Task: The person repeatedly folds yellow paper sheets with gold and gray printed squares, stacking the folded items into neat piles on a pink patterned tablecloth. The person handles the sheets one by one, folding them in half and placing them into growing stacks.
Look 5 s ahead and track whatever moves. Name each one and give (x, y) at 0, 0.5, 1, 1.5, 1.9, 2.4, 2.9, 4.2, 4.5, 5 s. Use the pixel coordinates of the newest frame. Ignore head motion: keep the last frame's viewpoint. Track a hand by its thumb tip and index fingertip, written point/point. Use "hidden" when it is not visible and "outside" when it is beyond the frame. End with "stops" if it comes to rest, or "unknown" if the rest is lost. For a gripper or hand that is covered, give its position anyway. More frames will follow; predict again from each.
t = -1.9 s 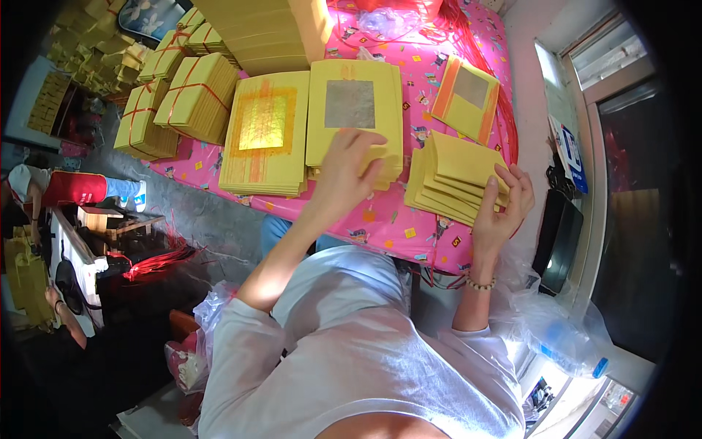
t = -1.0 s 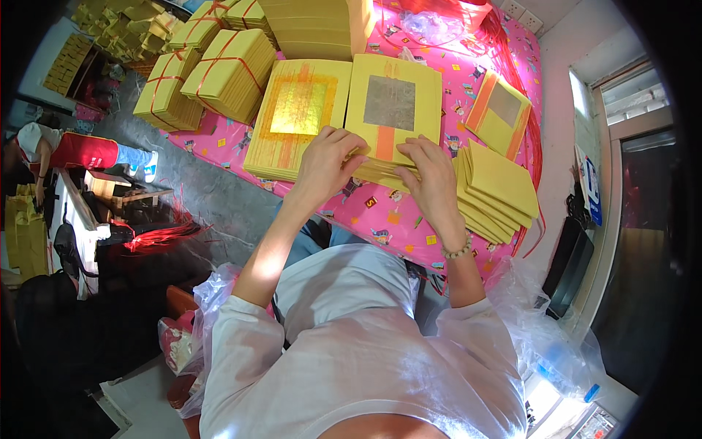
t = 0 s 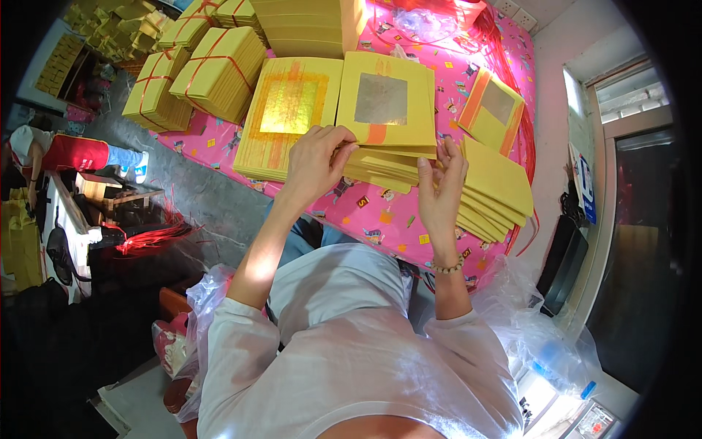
yellow paper sheets with gray square: (386, 102) (386, 102) (387, 103) (387, 102) (396, 82) (367, 114) (363, 120) (415, 135) (404, 116) (406, 118)
left hand: (354, 147)/(349, 141) (352, 146)/(347, 140) (363, 159)/(353, 139) (379, 155)/(369, 134) (356, 124)/(364, 105) (289, 118)/(291, 107) (300, 117)/(290, 98) (404, 124)/(397, 93) (388, 110)/(383, 86) (386, 118)/(384, 103)
right hand: (426, 159)/(448, 140) (420, 155)/(436, 138) (420, 144)/(430, 139) (419, 143)/(431, 138) (416, 148)/(440, 133) (436, 109)/(446, 97) (450, 122)/(437, 105) (442, 117)/(422, 106) (407, 136)/(425, 107) (402, 143)/(422, 117)

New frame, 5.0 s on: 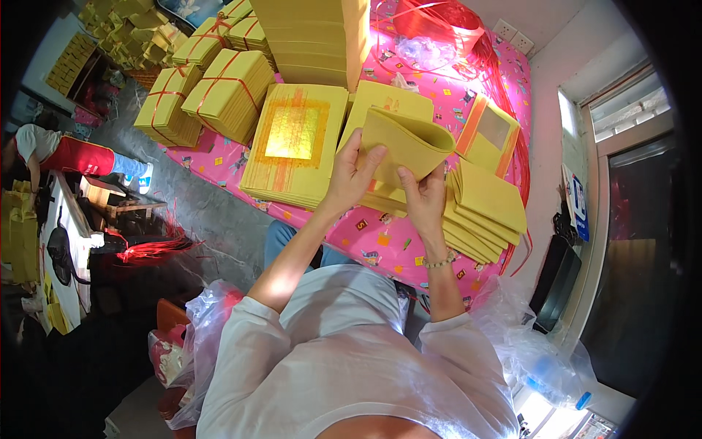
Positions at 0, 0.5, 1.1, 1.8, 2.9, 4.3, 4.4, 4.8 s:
yellow paper sheets with gray square: (404, 145) (394, 152) (396, 160) (412, 163) (413, 168) (390, 182) (392, 184) (397, 185)
left hand: (385, 145)/(383, 130) (383, 134)/(386, 127) (382, 134)/(377, 129) (380, 159)/(381, 143) (385, 159)/(378, 148) (363, 154)/(367, 152) (366, 157)/(369, 155) (375, 163)/(371, 162)
right hand: (399, 168)/(419, 144) (401, 161)/(412, 143) (404, 162)/(410, 147) (409, 185)/(428, 157) (423, 184)/(423, 164) (423, 191)/(407, 203) (420, 194)/(410, 210) (414, 201)/(403, 199)

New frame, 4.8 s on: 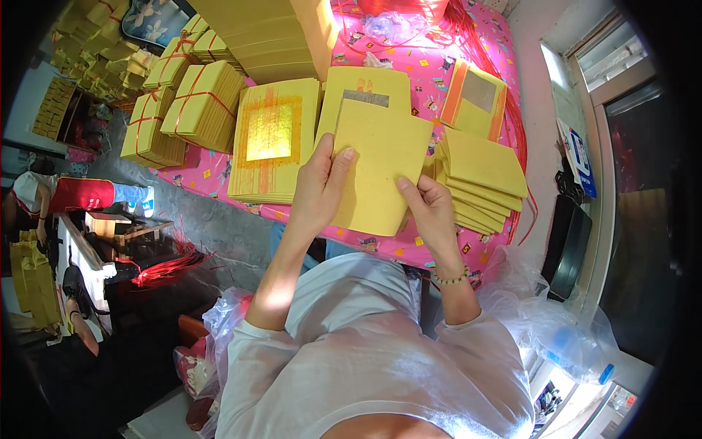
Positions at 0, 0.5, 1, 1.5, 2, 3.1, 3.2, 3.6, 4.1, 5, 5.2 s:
yellow paper sheets with gray square: (377, 167) (384, 164) (371, 149) (440, 163) (477, 171) (480, 158) (480, 158) (486, 150) stops
yellow paper sheets with gray square: (364, 95) (364, 95) (364, 95) (364, 95) (364, 95) (364, 95) (364, 95) (364, 95) (366, 121) (369, 119) (387, 117)
left hand: (351, 149)/(348, 148) (355, 146)/(355, 143) (352, 131)/(357, 126) (404, 134)/(405, 105) (453, 152)/(443, 118) (367, 182)/(374, 157) (366, 181)/(371, 158) (371, 179)/(373, 159) (356, 177)/(358, 163) (353, 166)/(351, 160) (353, 160)/(351, 154)
right hand: (400, 180)/(390, 180) (399, 191)/(392, 185) (393, 204)/(387, 202) (488, 165)/(502, 154) (508, 187)/(525, 177) (485, 167)/(485, 161) (484, 167)/(483, 160) (423, 189)/(423, 179) (399, 191)/(402, 172) (398, 187)/(406, 158) (394, 188)/(406, 154)

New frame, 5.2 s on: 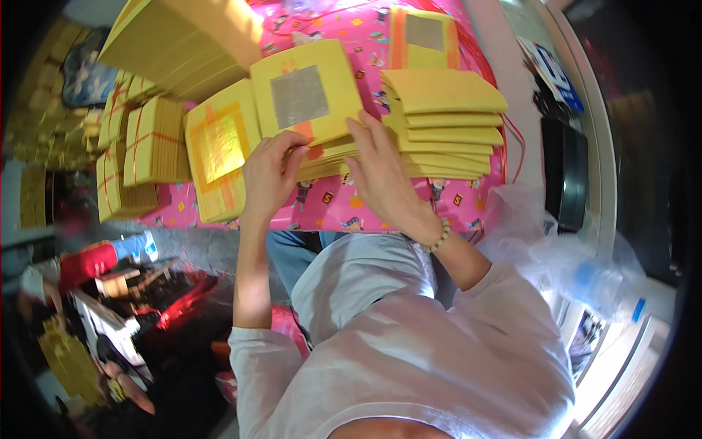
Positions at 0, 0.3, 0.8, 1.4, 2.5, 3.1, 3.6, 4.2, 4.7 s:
yellow paper sheets with gray square: (305, 97) (309, 91) (258, 80) (296, 111) (315, 111) (309, 101) (311, 96) (317, 119) (322, 120)
left hand: (305, 148)/(301, 143) (302, 150)/(304, 130) (224, 129)/(219, 116) (252, 145)/(238, 125) (298, 124)/(273, 93) (300, 119)/(281, 97) (299, 114)/(283, 96) (302, 112)/(299, 95) (302, 112)/(300, 97)
right hand: (356, 162)/(355, 123) (330, 145)/(328, 121) (299, 92)/(338, 46) (355, 68)/(355, 57) (316, 76)/(295, 79) (318, 127)/(323, 91) (320, 120)/(325, 89) (320, 119)/(320, 98) (324, 121)/(324, 101)

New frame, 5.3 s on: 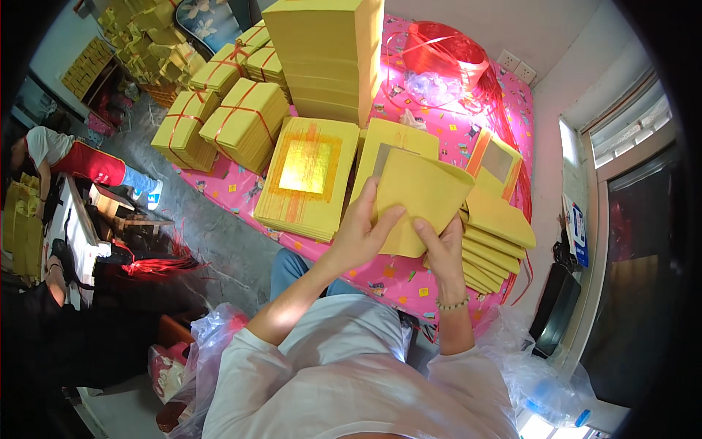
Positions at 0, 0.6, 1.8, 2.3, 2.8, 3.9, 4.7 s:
yellow paper sheets with gray square: (419, 202) (417, 210) (412, 205) (407, 221) (405, 220) (390, 200) (510, 205)
left hand: (401, 209)/(394, 182) (397, 220)/(387, 191) (397, 206)/(391, 182) (397, 216)/(391, 184) (391, 211)/(382, 180) (386, 190)/(382, 165) (490, 172)/(487, 164)
right hand: (415, 220)/(429, 192) (413, 234)/(421, 206) (439, 206)/(430, 198) (458, 198)/(446, 203) (437, 217)/(429, 209) (406, 245)/(400, 251) (508, 244)/(514, 237)

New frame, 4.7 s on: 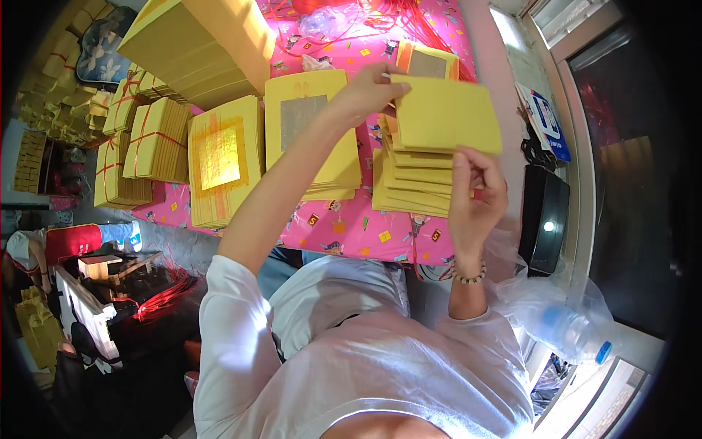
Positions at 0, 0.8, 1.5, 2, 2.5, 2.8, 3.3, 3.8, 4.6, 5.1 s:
yellow paper sheets with gray square: (445, 114) (430, 142) (433, 143) (442, 142) (430, 142) (433, 142) (437, 148) (431, 149) (432, 164) (425, 169)
pile of folded yellow papers: (419, 183) (408, 183) (416, 187) (419, 191) (423, 192) (425, 194) (434, 198) (430, 198) (421, 190) (421, 195)
left hand: (409, 85)/(406, 78) (394, 123)/(396, 113) (389, 120)/(392, 113) (408, 122)/(388, 118) (408, 148)/(399, 123) (408, 152)/(390, 125) (415, 154)/(385, 127) (413, 165)/(406, 156) (431, 221)/(441, 183) (419, 221)/(417, 184)
right hand: (453, 161)/(460, 151) (438, 155)/(446, 141) (444, 154)/(473, 131) (464, 156)/(476, 144) (478, 142)/(479, 132) (488, 152)/(480, 147) (492, 166)/(484, 162) (481, 177)/(482, 172) (467, 190)/(469, 175) (465, 189)/(470, 172)

